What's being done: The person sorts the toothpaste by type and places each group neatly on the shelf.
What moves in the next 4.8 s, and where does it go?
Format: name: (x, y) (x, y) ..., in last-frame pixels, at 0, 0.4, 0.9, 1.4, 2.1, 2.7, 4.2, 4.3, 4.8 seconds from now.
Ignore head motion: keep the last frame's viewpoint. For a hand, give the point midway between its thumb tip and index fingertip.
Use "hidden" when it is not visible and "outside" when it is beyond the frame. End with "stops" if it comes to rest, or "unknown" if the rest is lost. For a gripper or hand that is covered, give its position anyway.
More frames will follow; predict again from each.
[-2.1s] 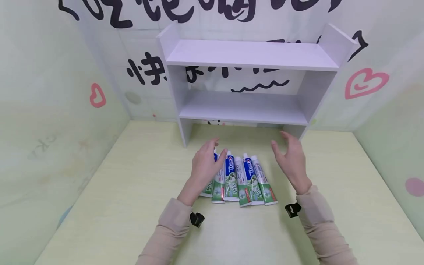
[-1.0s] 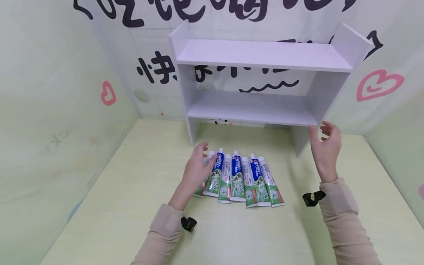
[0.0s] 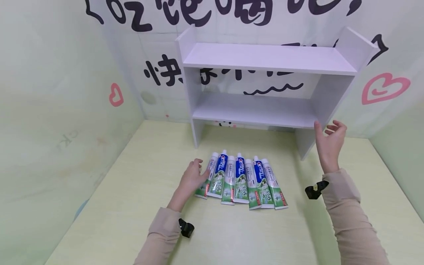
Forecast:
slim silver and green toothpaste tube: (208, 176) (208, 176) (208, 176) (208, 176) (208, 176) (215, 171) (301, 122) (302, 121) (304, 118)
left hand: (199, 165) (199, 169) (201, 175) (203, 179) (203, 179) (210, 172) (295, 121) (296, 120) (298, 116)

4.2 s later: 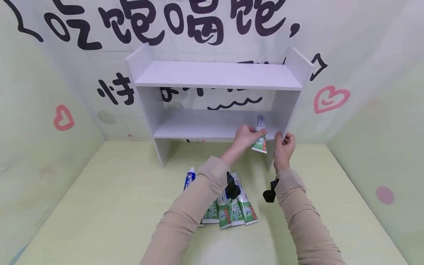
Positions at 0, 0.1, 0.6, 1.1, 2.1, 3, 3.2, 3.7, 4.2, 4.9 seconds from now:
blue and green Crest toothpaste tube: (189, 182) (189, 182) (189, 182) (189, 182) (189, 182) (189, 182) (189, 182) (189, 182) (189, 182) (184, 198)
left hand: (255, 133) (256, 132) (258, 128) (257, 126) (240, 128) (194, 150) (189, 155) (181, 175) (180, 191) (182, 196)

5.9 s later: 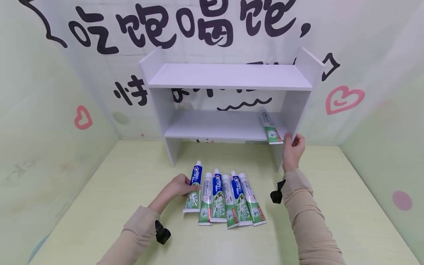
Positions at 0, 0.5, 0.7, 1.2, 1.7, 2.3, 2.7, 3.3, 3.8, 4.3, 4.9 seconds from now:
blue and green Crest toothpaste tube: (195, 188) (197, 180) (200, 176) (212, 166) (225, 151) (247, 134) (258, 124) (268, 103) (270, 86) (274, 73) (278, 69)
left hand: (188, 187) (193, 179) (197, 175) (209, 163) (221, 150) (241, 135) (251, 125) (259, 105) (262, 87) (265, 71) (268, 66)

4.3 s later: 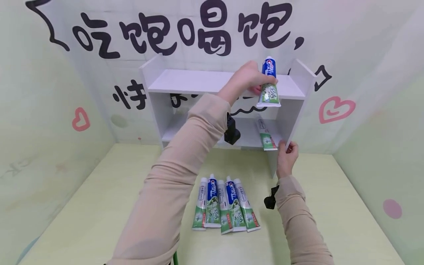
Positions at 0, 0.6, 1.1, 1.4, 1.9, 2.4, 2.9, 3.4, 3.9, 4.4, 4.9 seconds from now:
left hand: (261, 79) (264, 75) (264, 76) (266, 76) (250, 79) (243, 93) (230, 115) (214, 141) (203, 161) (196, 173) (193, 181)

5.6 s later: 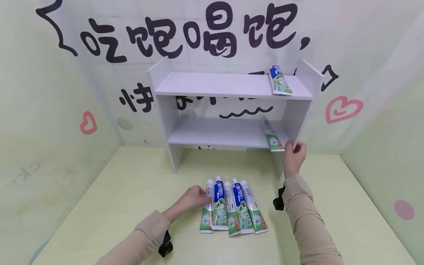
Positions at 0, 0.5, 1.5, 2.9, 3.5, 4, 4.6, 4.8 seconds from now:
slim silver and green toothpaste tube: (208, 206) (208, 206) (207, 207) (205, 195) (211, 183) (217, 174) (224, 164) (226, 160)
left hand: (202, 197) (202, 200) (203, 203) (200, 191) (207, 179) (212, 170) (218, 160) (220, 157)

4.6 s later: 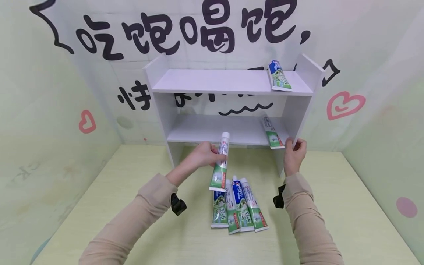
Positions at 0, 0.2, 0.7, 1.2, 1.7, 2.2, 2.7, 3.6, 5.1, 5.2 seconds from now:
slim silver and green toothpaste tube: (221, 162) (223, 158) (229, 149) (241, 141) (244, 133) stops
left hand: (216, 158) (219, 155) (224, 146) (235, 136) (237, 128) (238, 125) (239, 124) (235, 127) (221, 157) (219, 160)

